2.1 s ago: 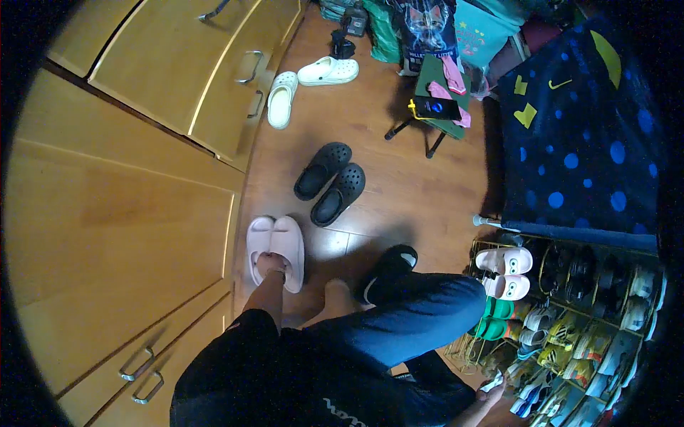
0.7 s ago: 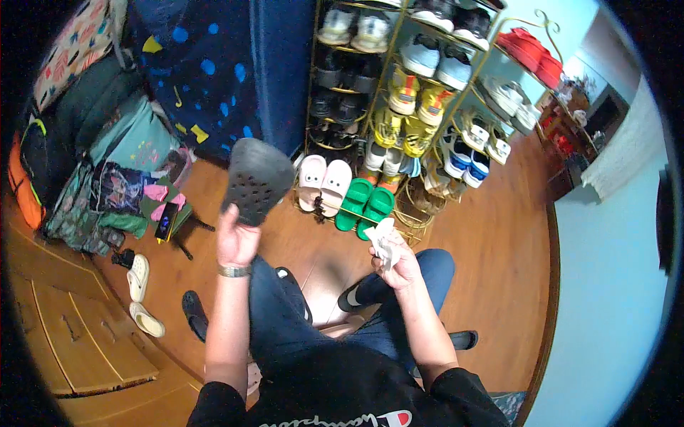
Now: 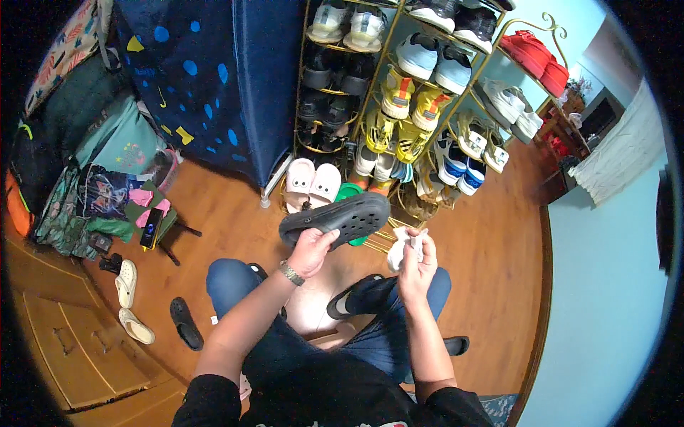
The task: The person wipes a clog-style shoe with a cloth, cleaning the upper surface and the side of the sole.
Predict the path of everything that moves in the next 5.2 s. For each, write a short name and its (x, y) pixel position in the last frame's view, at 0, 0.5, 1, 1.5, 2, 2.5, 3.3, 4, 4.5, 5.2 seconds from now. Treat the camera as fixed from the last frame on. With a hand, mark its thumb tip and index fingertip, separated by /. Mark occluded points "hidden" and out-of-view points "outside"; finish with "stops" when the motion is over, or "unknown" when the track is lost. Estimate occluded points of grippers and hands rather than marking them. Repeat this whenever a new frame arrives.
black clog: (336, 220) (321, 246) (324, 239) (322, 244) (315, 241) (318, 240) (322, 236) (307, 247) (316, 244) (313, 243)
white wiping cloth: (404, 248) (355, 233) (331, 246) (351, 232) (343, 238) (332, 232) (351, 217) (340, 219) (362, 212) (352, 219)
left hand: (333, 234)/(340, 229) (353, 265)/(354, 257) (342, 261)/(342, 253) (344, 262)/(346, 256) (340, 261)/(341, 253) (318, 237)/(331, 238) (309, 231)/(320, 239) (333, 251)/(337, 242) (335, 254)/(337, 240) (330, 252)/(332, 237)
right hand: (403, 245)/(408, 234) (358, 236)/(360, 227) (347, 251)/(341, 241) (361, 235)/(354, 227) (352, 243)/(344, 229) (347, 240)/(336, 227) (358, 228)/(353, 214) (354, 229)/(344, 218) (364, 221)/(362, 207) (357, 229)/(349, 216)

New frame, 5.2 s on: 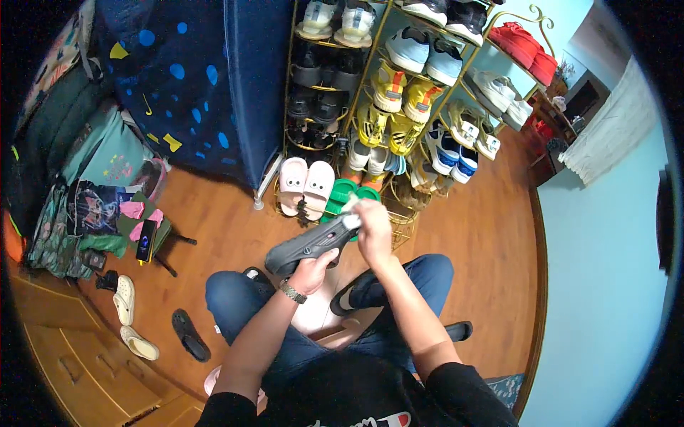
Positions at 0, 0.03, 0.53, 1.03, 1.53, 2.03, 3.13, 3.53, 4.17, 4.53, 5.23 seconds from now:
black clog: (313, 243) (314, 242) (315, 233) (319, 234) (321, 224) (324, 231) (324, 227) (324, 231) (326, 228) (326, 233) (300, 247)
white wiping cloth: (352, 216) (356, 210) (364, 198) (345, 204) (316, 236) (339, 208) (337, 220) (347, 199) (346, 231) (355, 195) (321, 222)
left hand: (332, 251)/(333, 236) (333, 251)/(334, 235) (320, 245)/(325, 236) (310, 229)/(334, 224) (299, 228)/(328, 224) (300, 225)/(331, 220) (309, 231)/(326, 225) (305, 230)/(326, 225) (310, 229)/(327, 227) (319, 234)/(329, 229) (335, 250)/(334, 245)
right hand: (357, 225)/(349, 213) (368, 217)/(361, 203) (368, 215)/(366, 201) (354, 222)/(351, 208) (325, 252)/(318, 243) (349, 220)/(349, 209) (344, 231)/(345, 224) (350, 207)/(353, 202) (352, 231)/(354, 228) (354, 196)/(358, 193) (336, 226)/(332, 221)

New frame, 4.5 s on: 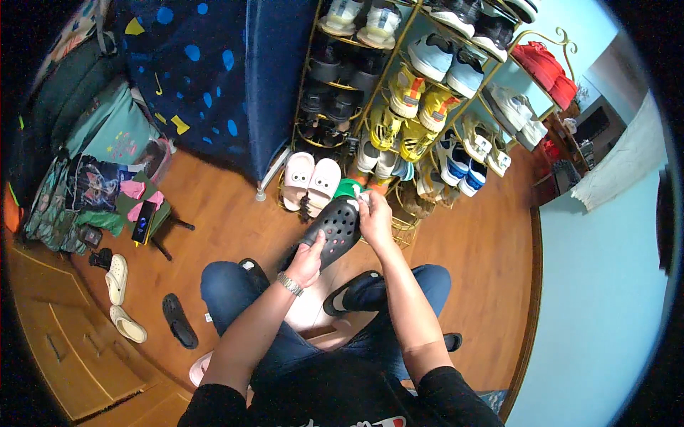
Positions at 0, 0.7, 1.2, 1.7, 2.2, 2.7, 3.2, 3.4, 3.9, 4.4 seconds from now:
black clog: (329, 233) (301, 244) (318, 238) (324, 241) (326, 230) (326, 227) (334, 225) (332, 235) (332, 241) (335, 243)
white wiping cloth: (362, 197) (325, 222) (352, 208) (380, 204) (347, 244) (320, 226) (322, 225) (347, 193) (351, 187) (352, 189)
left hand: (322, 233)/(333, 229) (336, 250)/(335, 245) (347, 246)/(344, 235) (350, 240)/(352, 231) (314, 220)/(332, 222) (306, 226)/(330, 226) (314, 224)/(339, 222) (311, 226)/(338, 225) (325, 233)/(336, 230) (326, 234)/(338, 232)
right hand: (362, 199)/(366, 196) (340, 227)/(336, 222) (363, 215)/(360, 209) (381, 207)/(383, 203) (344, 253)/(349, 241) (336, 234)/(329, 227) (333, 233)/(329, 227) (353, 207)/(351, 199) (352, 193)/(355, 188) (355, 190)/(359, 184)

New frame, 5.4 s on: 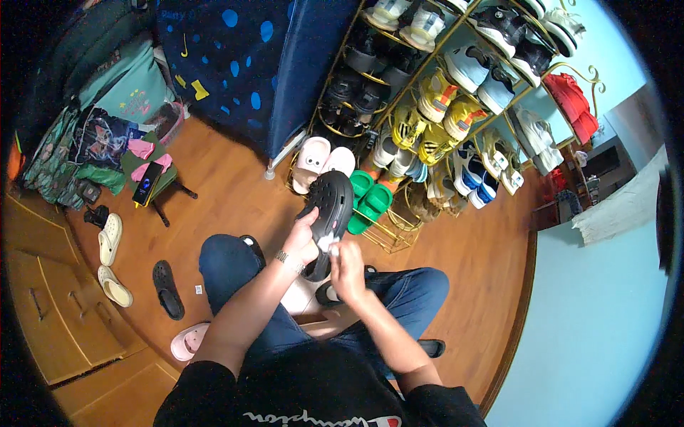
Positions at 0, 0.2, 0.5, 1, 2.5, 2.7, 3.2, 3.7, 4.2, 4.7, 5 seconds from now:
black clog: (328, 219) (333, 221) (335, 233) (333, 231) (327, 210) (332, 216) (332, 230) (334, 228) (323, 220) (315, 215) (329, 219)
white wiping cloth: (328, 244) (336, 239) (359, 184) (351, 212) (339, 253) (336, 254) (339, 233) (327, 259) (322, 256) (312, 271) (335, 230)
left hand: (317, 208)/(333, 210) (322, 211)/(338, 213) (327, 215)/(344, 221) (328, 220)/(338, 218) (297, 202)/(327, 196) (317, 206)/(338, 206) (321, 213)/(334, 217) (319, 214)/(333, 219) (310, 211)/(324, 213) (302, 206)/(321, 207) (320, 214)/(331, 212)
right hand: (334, 255)/(334, 247) (340, 246)/(342, 240) (362, 187)/(366, 178) (358, 221)/(359, 213) (339, 254)/(344, 252) (332, 257)/(335, 256) (340, 240)/(345, 238) (336, 265)/(337, 259) (322, 266)/(326, 262) (318, 278)/(317, 272) (341, 228)/(347, 220)

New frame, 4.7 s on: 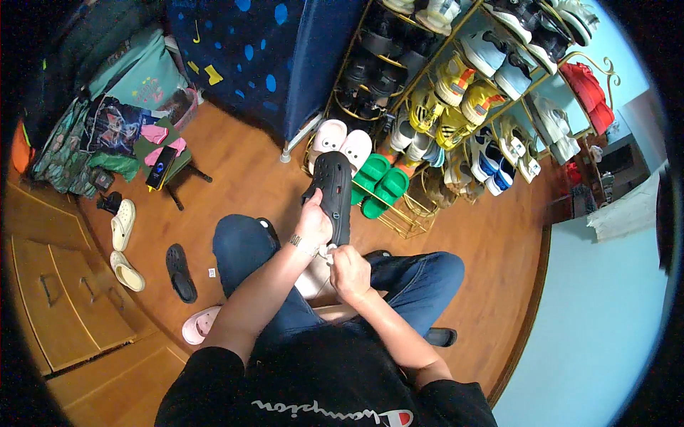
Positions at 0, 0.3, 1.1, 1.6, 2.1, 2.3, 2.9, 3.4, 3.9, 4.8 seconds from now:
black clog: (331, 197) (345, 202) (347, 205) (342, 198) (335, 192) (333, 189) (325, 190) (324, 184) (307, 183) (290, 194)
white wiping cloth: (327, 253) (352, 212) (355, 192) (347, 216) (348, 228) (351, 224) (365, 214) (340, 232) (344, 218) (344, 201)
left hand: (318, 189)/(338, 190) (337, 197)/(348, 194) (328, 189)/(361, 188) (332, 195)/(346, 194) (319, 190)/(336, 186) (325, 190)/(338, 187) (321, 192)/(341, 189) (334, 199)/(328, 193) (332, 205)/(314, 192) (315, 197)/(301, 186)
right hand: (333, 261)/(332, 254) (358, 210)/(363, 203) (355, 207)/(357, 196) (349, 223)/(347, 211) (343, 241)/(354, 222) (343, 239)/(357, 215) (359, 212)/(356, 215) (340, 241)/(342, 233) (351, 226)/(352, 216) (353, 214)/(352, 204)

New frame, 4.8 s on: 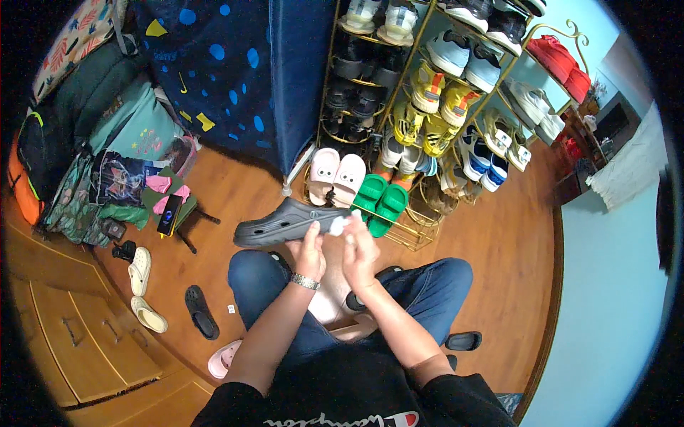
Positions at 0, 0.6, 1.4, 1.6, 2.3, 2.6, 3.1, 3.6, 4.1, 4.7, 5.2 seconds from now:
black clog: (291, 224) (296, 219) (296, 219) (299, 219) (326, 213) (336, 235) (332, 242) (334, 238) (334, 242) (332, 238) (331, 231)
white wiping cloth: (341, 224) (355, 215) (353, 217) (362, 212) (373, 225) (352, 233) (343, 230) (359, 236) (362, 232) (373, 231) (386, 230)
left hand: (315, 224)/(300, 216) (314, 222)/(307, 211) (314, 227)/(312, 215) (312, 229)/(312, 212) (357, 261)/(353, 241) (349, 252)/(339, 242) (310, 224)/(320, 228) (316, 230)/(322, 235) (304, 229)/(314, 237) (286, 227)/(298, 232) (275, 215)/(296, 207)
right hand: (351, 235)/(349, 226) (360, 223)/(358, 215) (362, 224)/(361, 214) (369, 214)/(364, 210) (365, 227)/(373, 219) (363, 233)/(361, 223) (352, 229)/(351, 229) (359, 239)/(358, 236) (365, 230)/(365, 229) (378, 230)/(378, 231) (390, 229)/(385, 229)

